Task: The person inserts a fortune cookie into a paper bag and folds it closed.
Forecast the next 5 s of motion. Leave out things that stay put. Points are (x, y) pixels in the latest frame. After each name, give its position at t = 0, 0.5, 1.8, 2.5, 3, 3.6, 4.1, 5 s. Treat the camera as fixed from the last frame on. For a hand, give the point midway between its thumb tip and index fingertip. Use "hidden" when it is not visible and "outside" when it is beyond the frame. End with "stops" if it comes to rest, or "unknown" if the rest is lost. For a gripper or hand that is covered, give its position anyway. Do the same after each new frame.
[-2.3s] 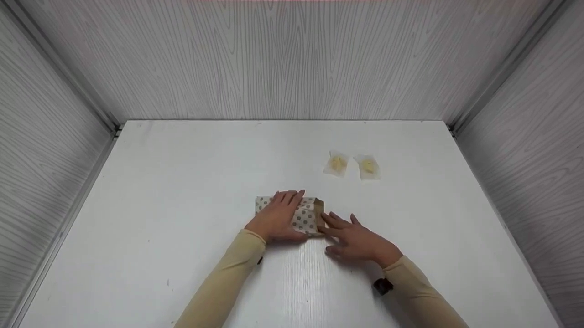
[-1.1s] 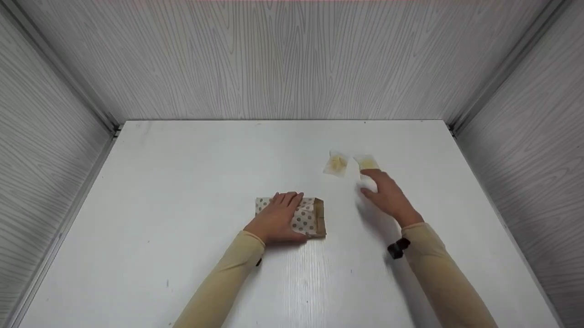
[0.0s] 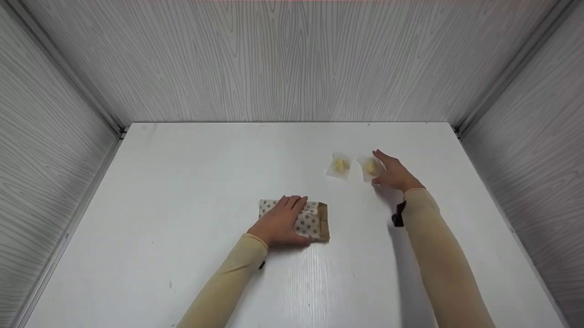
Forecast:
wrapped fortune cookie: (371, 169) (372, 170) (374, 186) (374, 199) (367, 209) (355, 221) (343, 223) (330, 221)
right hand: (370, 162) (367, 166) (369, 182) (370, 193) (363, 205) (351, 217) (340, 220) (325, 218)

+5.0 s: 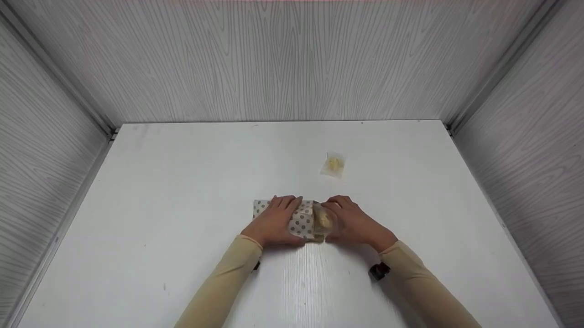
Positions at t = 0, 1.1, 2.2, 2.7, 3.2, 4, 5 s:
right hand: (320, 217) (317, 217) (327, 218) (317, 223) (316, 217) (312, 209) (336, 181)

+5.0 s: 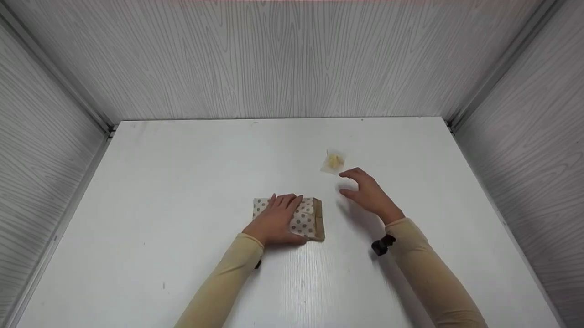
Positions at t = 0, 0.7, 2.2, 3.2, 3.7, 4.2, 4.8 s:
wrapped fortune cookie: (334, 161) (334, 161) (331, 161) (337, 177) (344, 183) (350, 190) (343, 204)
right hand: (336, 178) (337, 159) (328, 157) (333, 169) (340, 175) (344, 181) (337, 197)

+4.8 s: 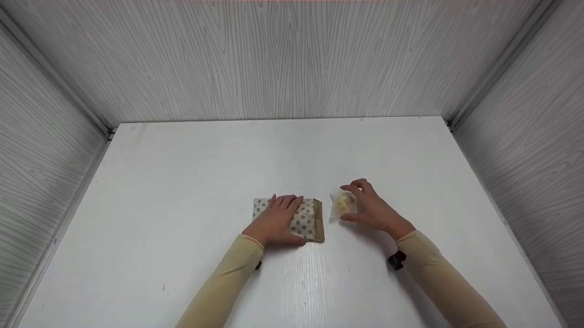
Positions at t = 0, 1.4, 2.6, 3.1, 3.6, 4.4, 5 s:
wrapped fortune cookie: (343, 205) (328, 215) (324, 217) (323, 219) (323, 219) (318, 220) hidden
right hand: (337, 198) (322, 212) (319, 210) (335, 211) (331, 214) (321, 216) (318, 214)

